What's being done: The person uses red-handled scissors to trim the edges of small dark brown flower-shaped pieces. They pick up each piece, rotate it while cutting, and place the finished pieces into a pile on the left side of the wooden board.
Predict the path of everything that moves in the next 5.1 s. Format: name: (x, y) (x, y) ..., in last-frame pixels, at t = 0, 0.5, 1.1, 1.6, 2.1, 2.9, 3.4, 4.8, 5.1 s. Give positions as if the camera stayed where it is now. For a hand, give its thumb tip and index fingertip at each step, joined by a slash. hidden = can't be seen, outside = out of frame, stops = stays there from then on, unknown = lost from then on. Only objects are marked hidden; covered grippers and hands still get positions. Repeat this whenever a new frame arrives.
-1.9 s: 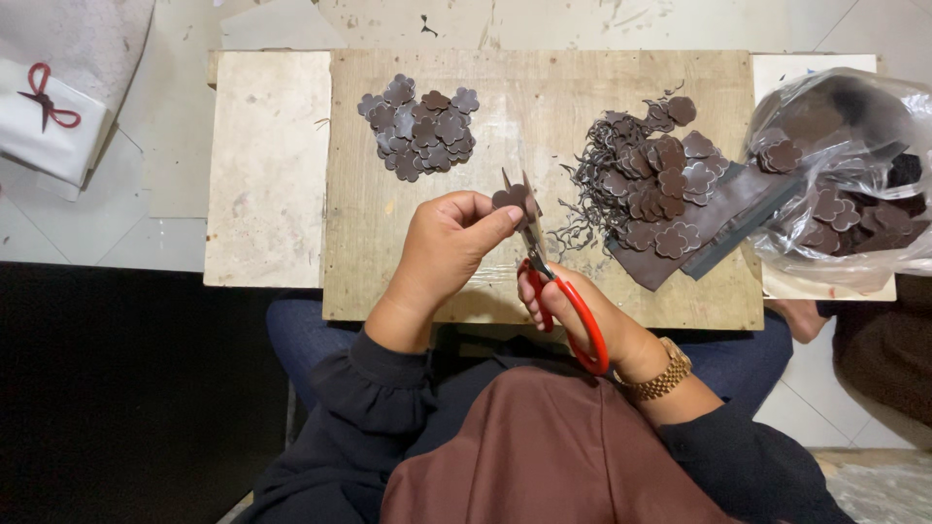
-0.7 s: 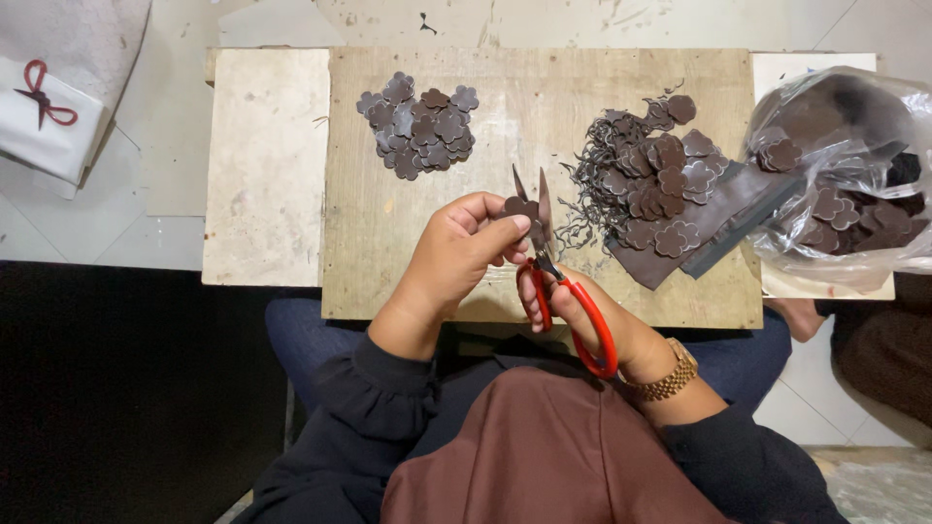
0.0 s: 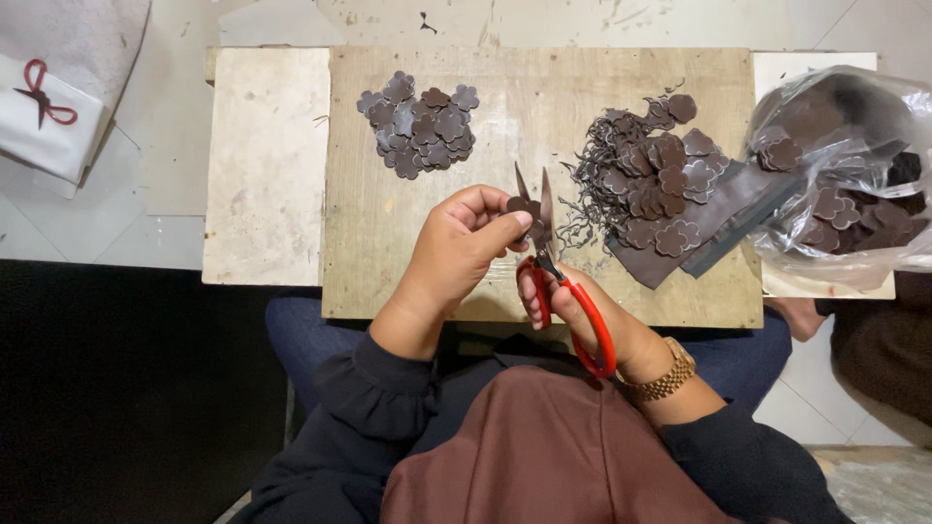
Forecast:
red-handled scissors: (549, 269) (553, 265) (554, 263) (552, 263) (548, 265) (545, 269) (582, 247) (653, 277) (659, 282)
dark brown flower-shaped piece: (524, 215) (525, 216) (534, 215) (524, 216) (513, 213) (497, 205) (493, 190) (417, 133) hidden
thin dark curly trimmings: (577, 223) (577, 223) (577, 223) (577, 223) (577, 223) (577, 223) hidden (603, 228) (580, 234)
left hand: (521, 217)/(522, 213) (523, 217)/(526, 218) (528, 216)/(527, 221) (517, 215)/(517, 216) (507, 210)/(508, 212) (494, 198)/(497, 200) (487, 191)/(497, 184) (619, 245)/(598, 167) (486, 86)/(447, 41)
right hand: (562, 292)/(524, 292) (568, 282)/(528, 296) (556, 272)/(539, 293) (554, 275)/(542, 297) (549, 273)/(540, 301) (545, 271)/(542, 305) (578, 241)/(568, 278) (660, 275)/(625, 298) (662, 284)/(629, 303)

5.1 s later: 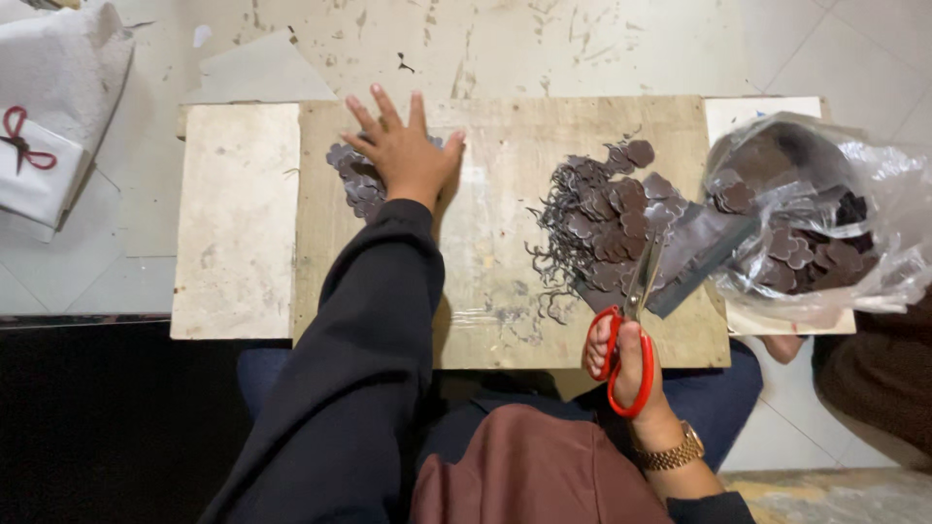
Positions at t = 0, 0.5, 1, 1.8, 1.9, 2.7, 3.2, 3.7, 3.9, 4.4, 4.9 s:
red-handled scissors: (631, 320) (602, 318) (637, 328) (641, 339) (644, 338) (645, 278) (644, 272) (636, 310) (578, 318) (592, 278) (561, 303)
dark brown flower-shaped piece: hidden hidden hidden hidden hidden (553, 256) (527, 299) (519, 284) (517, 291) (506, 278) (474, 257)
pile of trimmed gray-brown flower pieces: (371, 175) (349, 221) (341, 231) stops
thin dark curly trimmings: (552, 277) (552, 277) (550, 278) (546, 252) stops
left hand: (455, 135)/(416, 94) (389, 184)/(366, 149) (534, 265)/(496, 199) (638, 236)/(626, 199) (640, 222)/(625, 196) (532, 268)/(539, 245) (491, 285)/(494, 266) (507, 290)/(502, 257) (507, 287)/(506, 258) (495, 283)/(494, 271) (477, 270)/(472, 242)
right hand: (633, 323)/(603, 341) (604, 320)/(584, 341) (639, 337)/(610, 348) (640, 348)/(614, 358) (641, 349)/(616, 359) (612, 275)/(579, 293) (554, 292)/(581, 282) (558, 319)/(588, 296) (529, 310)/(555, 304) (536, 308)/(557, 302) (523, 322)/(550, 307)

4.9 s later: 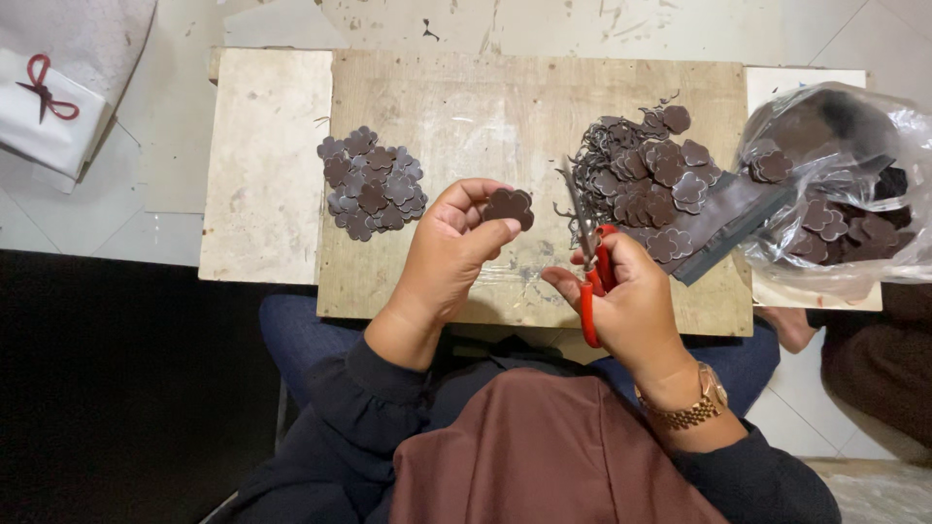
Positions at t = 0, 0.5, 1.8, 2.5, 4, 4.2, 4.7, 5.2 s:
red-handled scissors: (590, 262) (553, 285) (551, 281) (546, 284) stops
left hand: (511, 222)/(506, 194) (510, 212)/(505, 198) (515, 224)/(508, 206) (507, 223)/(500, 206) (497, 223)/(484, 194) stops
right hand: (551, 279)/(579, 265) (541, 307)/(524, 280) (550, 291)/(537, 309) (548, 293)/(538, 317) (544, 293)/(537, 319) (548, 290)/(539, 316) (546, 298)/(529, 311) (547, 289)/(528, 307)

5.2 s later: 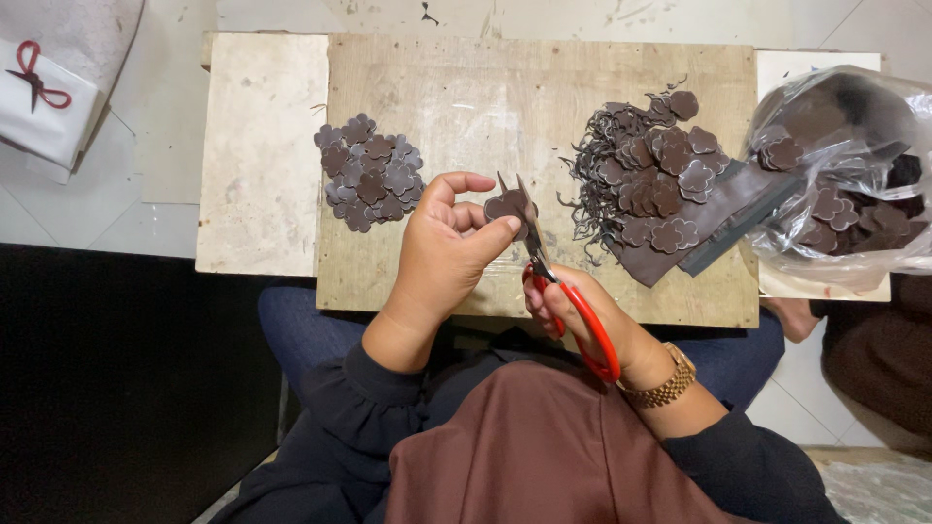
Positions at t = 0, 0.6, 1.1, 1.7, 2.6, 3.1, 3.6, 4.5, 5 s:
dark brown flower-shaped piece: (508, 214) (509, 227) (520, 227) (519, 229) (530, 228) (522, 228) (515, 228) (502, 224) (502, 223)
left hand: (511, 222)/(493, 185) (514, 230)/(511, 225) (515, 225)/(521, 217) (516, 227)/(524, 223) (525, 227)/(525, 227) (516, 225)/(517, 227) (507, 222)/(508, 225) (501, 216)/(505, 220) (501, 213)/(505, 218)
right hand: (550, 284)/(530, 301) (553, 293)/(529, 305) (554, 290)/(515, 295) (558, 296)/(515, 290) (555, 280)/(536, 296) (551, 281)/(539, 303) (550, 283)/(541, 308) (543, 288)/(529, 308) (544, 282)/(537, 311)

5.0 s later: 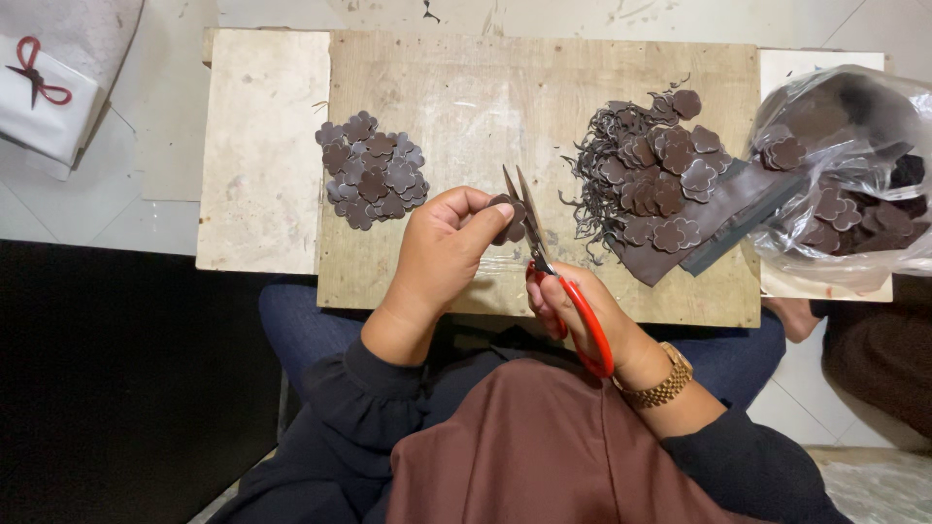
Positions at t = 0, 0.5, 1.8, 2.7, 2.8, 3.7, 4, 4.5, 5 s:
left hand: (504, 209)/(508, 214) (497, 205)/(503, 212) (519, 218)/(521, 224) (508, 212)/(515, 217) (508, 213)/(515, 218) (507, 212)/(513, 222) (506, 212)/(505, 227) (507, 225)/(500, 240) (500, 221)/(500, 233)
right hand: (548, 278)/(540, 307) (547, 276)/(545, 311) (550, 278)/(535, 299) (548, 273)/(543, 302) (547, 275)/(540, 302) (553, 279)/(539, 303) (552, 283)/(528, 292) (546, 299)/(526, 306) (549, 288)/(537, 311)

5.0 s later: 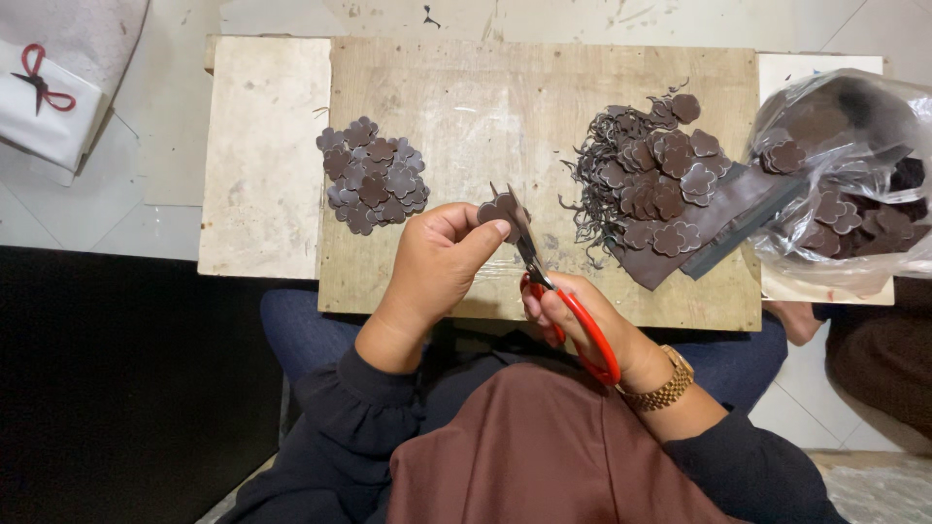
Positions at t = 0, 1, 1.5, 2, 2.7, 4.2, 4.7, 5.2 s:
dark brown flower-shaped piece: (501, 217) (499, 221) (507, 231) (505, 226) (517, 231) (522, 230) (513, 229) (504, 226)
left hand: (500, 226)/(500, 238) (500, 231)/(502, 233) (509, 239)/(517, 244) (509, 233)/(512, 235) (521, 233)/(522, 227) (525, 234)/(520, 236) (508, 225)/(508, 229) (501, 220)/(503, 224)
right hand: (548, 293)/(537, 316) (539, 300)/(531, 318) (547, 310)/(515, 304) (547, 304)/(523, 311) (553, 297)/(519, 295) (554, 287)/(540, 308) stops

